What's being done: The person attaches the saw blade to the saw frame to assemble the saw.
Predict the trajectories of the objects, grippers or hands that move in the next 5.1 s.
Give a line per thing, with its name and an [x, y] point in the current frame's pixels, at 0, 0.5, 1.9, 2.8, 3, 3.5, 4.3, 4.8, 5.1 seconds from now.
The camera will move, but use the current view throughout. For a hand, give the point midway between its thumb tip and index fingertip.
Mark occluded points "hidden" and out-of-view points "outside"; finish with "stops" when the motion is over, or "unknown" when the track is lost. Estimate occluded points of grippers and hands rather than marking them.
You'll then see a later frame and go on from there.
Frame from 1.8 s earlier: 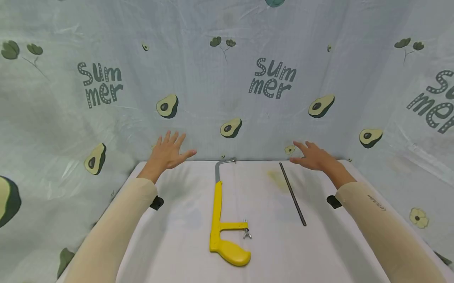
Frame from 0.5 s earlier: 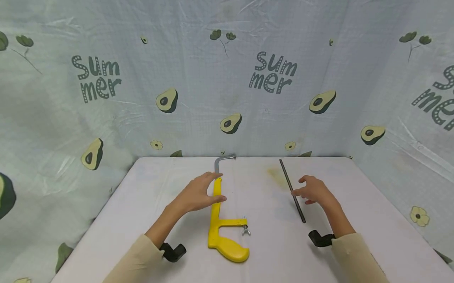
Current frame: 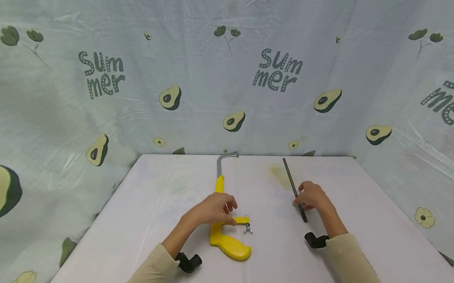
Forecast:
thin metal saw blade: [294, 189] [294, 189] [290, 190] [275, 184] [270, 184] [259, 184] [247, 184] stops
right hand: [294, 197] [296, 199] [291, 200] [277, 196] [271, 197] [260, 197] [248, 194] stops

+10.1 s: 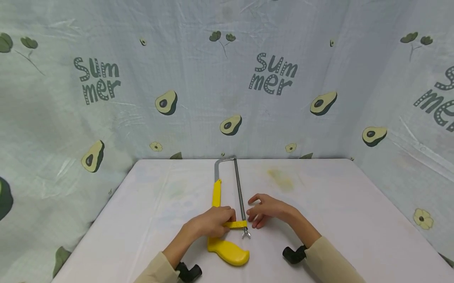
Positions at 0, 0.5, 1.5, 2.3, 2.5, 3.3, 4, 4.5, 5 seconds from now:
right hand: [244, 208] [246, 223] [245, 239] [244, 238] stops

